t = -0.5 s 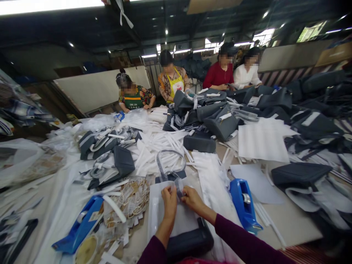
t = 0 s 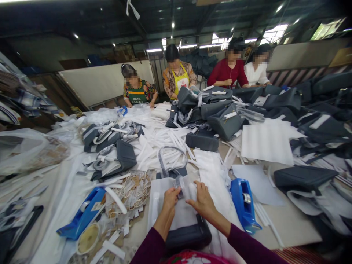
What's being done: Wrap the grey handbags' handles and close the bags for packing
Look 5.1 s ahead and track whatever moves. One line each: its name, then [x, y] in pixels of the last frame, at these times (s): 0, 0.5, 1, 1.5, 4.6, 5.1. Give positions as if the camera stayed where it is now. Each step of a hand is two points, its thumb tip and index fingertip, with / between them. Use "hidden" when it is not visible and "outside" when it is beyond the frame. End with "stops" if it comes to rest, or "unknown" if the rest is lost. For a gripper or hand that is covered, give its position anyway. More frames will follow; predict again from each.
grey handbag: [179, 215] [179, 215] [174, 218] [173, 222] [167, 221] [175, 222]
white foam wrap strip: [193, 191] [193, 198] [186, 201] [187, 203] [184, 206] [188, 206]
brown paper hang tag: hidden hidden hidden hidden [170, 179] [194, 202]
left hand: [182, 186]/[180, 192] [183, 188]/[182, 191] [186, 197]/[186, 199] [188, 203]/[186, 204] [185, 203]/[188, 206] [189, 206]/[184, 204]
right hand: [191, 200]/[192, 183] [195, 213]/[198, 214] [189, 213]/[187, 211] [189, 215]/[188, 214] [175, 186]/[174, 182] [197, 206]/[200, 207]

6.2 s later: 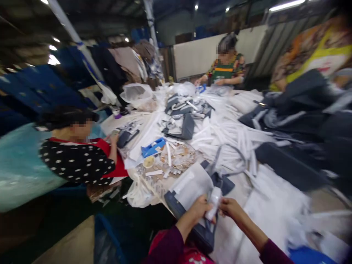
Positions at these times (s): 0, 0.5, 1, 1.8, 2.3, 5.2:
grey handbag: [194, 202] [197, 201] [196, 200] [196, 199] [196, 198] [195, 195]
left hand: [217, 210]/[216, 206] [216, 205]/[215, 206] [218, 206]/[217, 203] [212, 203]/[213, 203] [211, 203]/[212, 203] [219, 204]/[210, 194]
right hand: [214, 207]/[217, 208] [223, 203]/[222, 209] [218, 201]/[214, 198] [210, 196]/[211, 200] [218, 203]/[209, 202] [216, 203]/[218, 205]

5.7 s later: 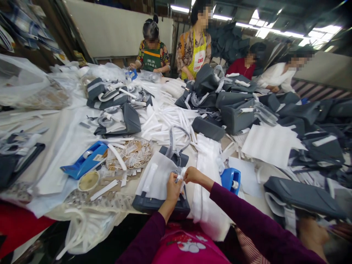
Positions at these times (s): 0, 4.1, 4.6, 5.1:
grey handbag: [163, 184] hidden hidden [164, 198]

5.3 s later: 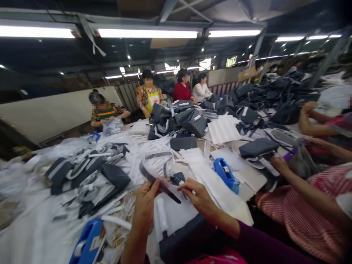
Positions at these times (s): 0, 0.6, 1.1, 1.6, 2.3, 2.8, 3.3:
grey handbag: [183, 224] [184, 219] [176, 212] [180, 213] [175, 212] [180, 219] [180, 210]
left hand: [162, 179]/[165, 179] [163, 185]/[164, 178] [198, 205]/[203, 203] [223, 224]/[229, 224] [209, 223]/[212, 231] [159, 184]/[161, 184] [163, 177]/[164, 175]
right hand: [178, 192]/[176, 195] [175, 189]/[177, 194] [203, 213]/[207, 221] [220, 221]/[220, 229] [193, 183]/[190, 177] [170, 182]/[171, 187] [171, 182]/[169, 185]

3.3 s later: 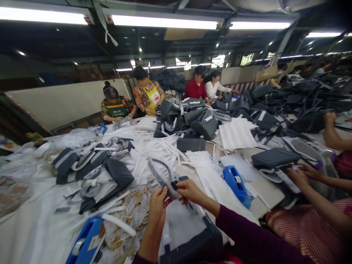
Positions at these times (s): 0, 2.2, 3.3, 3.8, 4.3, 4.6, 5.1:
grey handbag: [187, 229] hidden hidden hidden [181, 223] stops

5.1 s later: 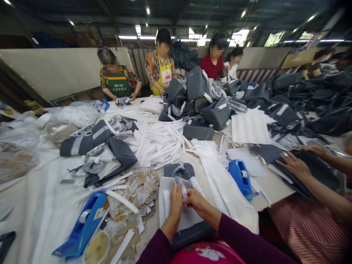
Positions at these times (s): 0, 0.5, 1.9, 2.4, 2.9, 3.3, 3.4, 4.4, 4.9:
white foam wrap strip: [167, 201] [167, 201] [176, 209] [173, 209] [172, 209] [170, 208] [168, 209] [164, 210] [164, 210]
left hand: [181, 182]/[183, 185] [181, 185]/[180, 185] [178, 199]/[176, 200] [176, 201]/[174, 202] [173, 205]/[175, 207] [170, 208]/[173, 209] [174, 210]/[174, 209] [170, 204]/[172, 209] unknown

